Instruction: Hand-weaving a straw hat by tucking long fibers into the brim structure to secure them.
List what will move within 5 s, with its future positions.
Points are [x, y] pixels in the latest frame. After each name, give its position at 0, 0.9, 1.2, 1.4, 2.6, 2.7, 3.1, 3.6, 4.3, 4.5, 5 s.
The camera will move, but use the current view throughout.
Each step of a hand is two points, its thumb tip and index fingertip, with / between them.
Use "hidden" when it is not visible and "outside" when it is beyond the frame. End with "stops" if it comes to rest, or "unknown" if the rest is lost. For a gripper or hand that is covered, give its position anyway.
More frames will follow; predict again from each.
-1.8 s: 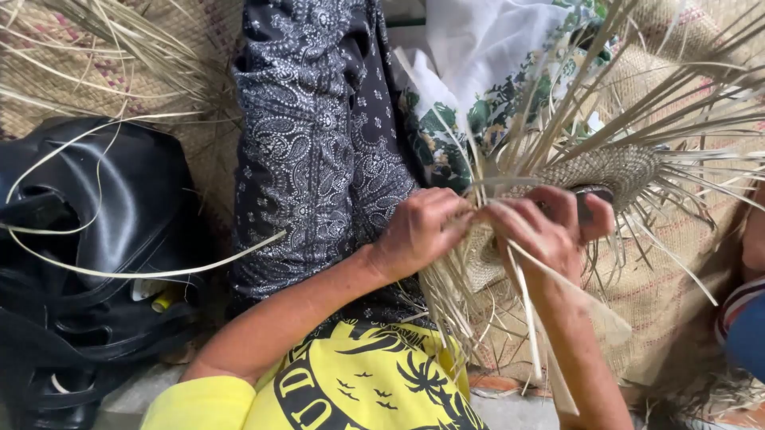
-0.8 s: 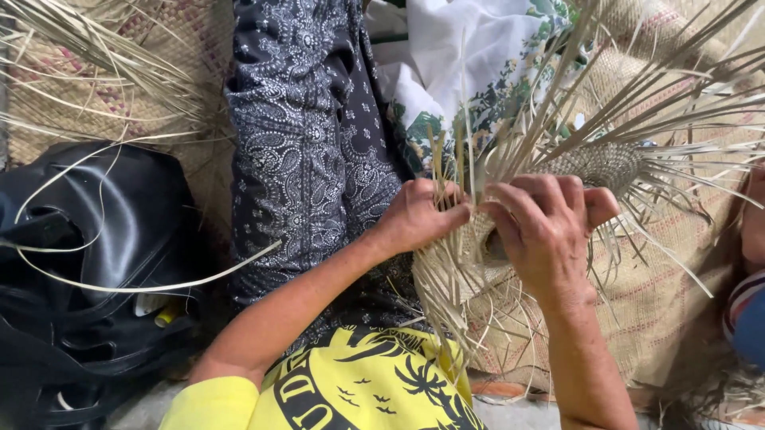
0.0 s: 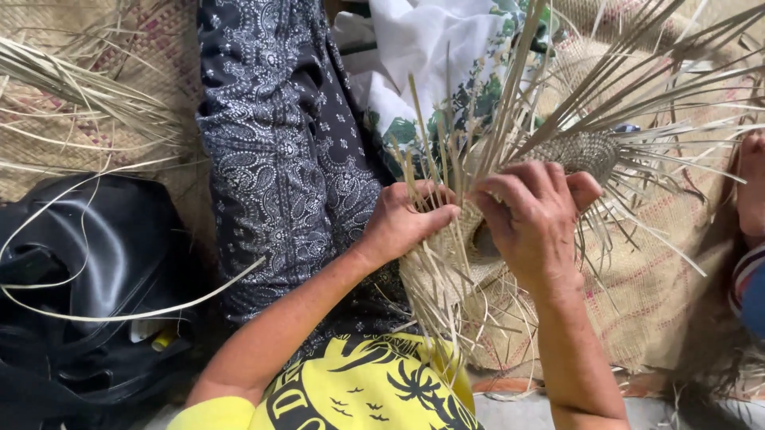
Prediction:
partly woven straw hat on dark round form: [524, 201] [519, 208] [516, 206] [515, 212] [503, 201] [503, 193] [501, 205] [459, 225] [474, 235] [476, 249] [425, 249]
left hand: [456, 216]/[452, 205] [462, 205]/[444, 195] [459, 207]/[445, 205] [455, 204]/[444, 199] [422, 215]/[423, 209] [419, 210]/[418, 205] [402, 183]/[400, 176] [212, 222]/[209, 219] [373, 287]/[371, 280] [382, 294]/[384, 287] [330, 280]/[338, 275]
right hand: [474, 193]/[477, 186] [471, 271]/[460, 262] [548, 246]/[503, 251] [555, 216]/[515, 236] [514, 211]/[530, 240] [445, 244]/[468, 229] [398, 274]/[411, 265] [468, 264]/[481, 259] [360, 272]/[350, 268] [335, 248]/[324, 246] unknown

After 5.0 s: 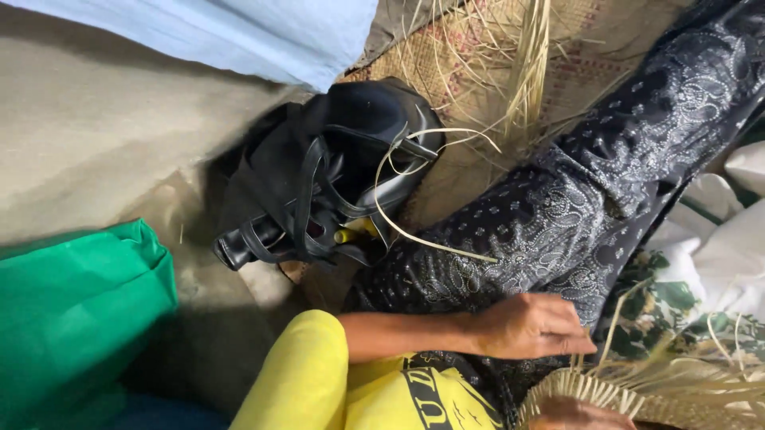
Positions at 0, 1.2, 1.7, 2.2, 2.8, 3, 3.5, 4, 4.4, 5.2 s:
partly woven straw hat on dark round form: [651, 404] outside outside outside outside outside outside outside outside outside
long pale straw fiber: [382, 215] [462, 247] [640, 412] outside outside [587, 416] [650, 427] [664, 429] [684, 418] [662, 403]
left hand: [578, 344]/[578, 345] outside unknown

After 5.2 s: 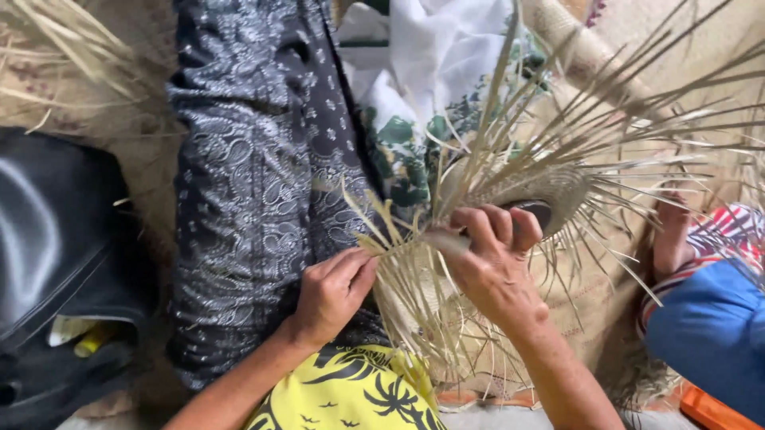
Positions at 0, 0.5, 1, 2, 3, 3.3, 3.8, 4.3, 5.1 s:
partly woven straw hat on dark round form: [490, 221] [488, 238] [485, 235] [490, 234] [492, 219] [491, 220] [491, 220] [481, 224] [476, 225]
long pale straw fiber: [442, 233] [479, 220] [465, 235] [444, 227] [424, 228] [419, 231] [413, 232] hidden hidden
left hand: [376, 257]/[379, 257] [373, 254]/[375, 249] [373, 251]/[372, 252] [376, 259]/[375, 258] [374, 247]/[375, 255] [374, 249]/[375, 254] [370, 246]/[373, 250] [367, 260]/[370, 256] [361, 256]/[366, 255]
right hand: [443, 241]/[433, 239] [640, 188]/[638, 179] [703, 196]/[699, 188] [506, 224]/[500, 214] [436, 236]/[440, 236] [426, 233]/[434, 234] [408, 251]/[397, 243] [375, 264]/[366, 253] [379, 265]/[371, 256]

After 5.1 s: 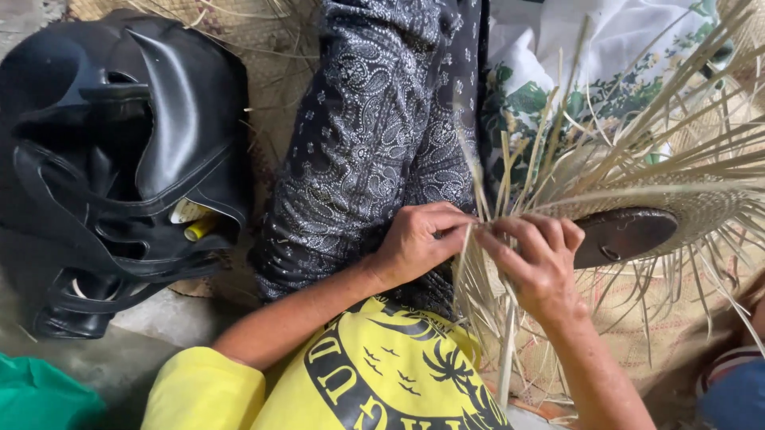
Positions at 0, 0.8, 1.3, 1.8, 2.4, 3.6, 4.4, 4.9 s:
partly woven straw hat on dark round form: [604, 232] [603, 227] [616, 232] [609, 233] [613, 227] [627, 233] [636, 228] [635, 223]
left hand: [472, 227]/[477, 227] [479, 230]/[480, 231] [501, 234]/[491, 238] [492, 235]/[488, 230] [495, 231]/[499, 218] [521, 220]/[523, 218] [532, 219]/[537, 212] [538, 223]/[543, 215]
right hand: [486, 241]/[478, 229] [497, 243]/[486, 230] [509, 231]/[497, 215] [513, 227]/[499, 214] [526, 226]/[515, 205] [539, 239]/[528, 224] [559, 226]/[552, 213] [554, 215]/[549, 212]

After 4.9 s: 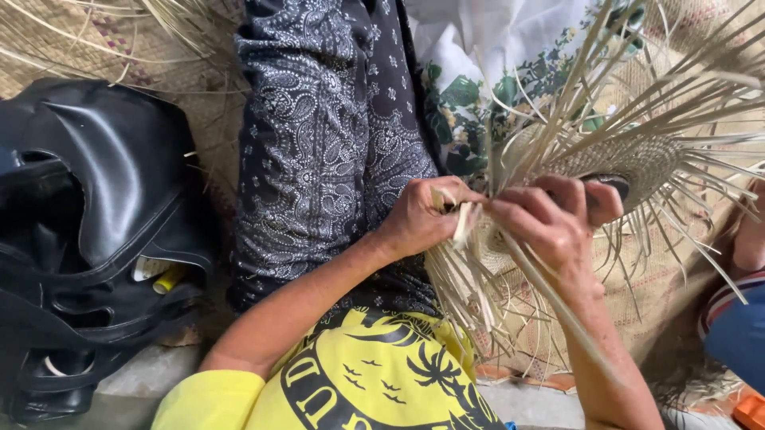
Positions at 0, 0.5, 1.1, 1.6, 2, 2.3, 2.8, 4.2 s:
partly woven straw hat on dark round form: [564, 197] [564, 201] [567, 202] [556, 215] [551, 204] [533, 194] [549, 203] [548, 191]
left hand: [478, 214]/[481, 205] [485, 214]/[481, 210] [495, 221]/[491, 207] [481, 206]/[476, 199] [459, 198]/[461, 186] [446, 195]/[449, 179] [507, 200]/[486, 191] [468, 178]/[459, 172]
right hand: [492, 203]/[484, 202] [500, 209]/[500, 194] [520, 200]/[516, 194] [514, 243]/[503, 218] [489, 173]/[496, 172] [498, 191]/[508, 183] [490, 227]/[497, 232] [475, 223]/[452, 217]

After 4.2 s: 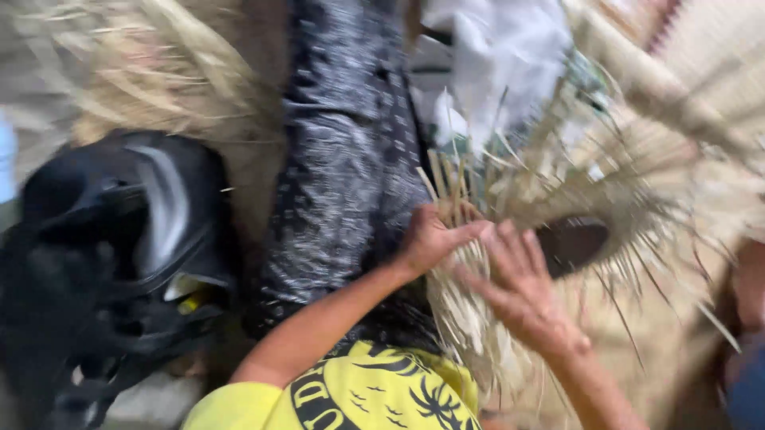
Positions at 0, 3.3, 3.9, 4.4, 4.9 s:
partly woven straw hat on dark round form: [552, 241] [552, 279] stops
long pale straw fiber: hidden hidden [523, 319] [624, 356] [548, 355]
left hand: [481, 229]/[473, 224] [639, 73]/[665, 61] [388, 254]/[397, 248] [464, 400]/[478, 406] [433, 398]/[438, 402]
right hand: [490, 270]/[469, 263] [674, 326]/[656, 287] outside outside/[511, 361] [649, 322]/[652, 315]

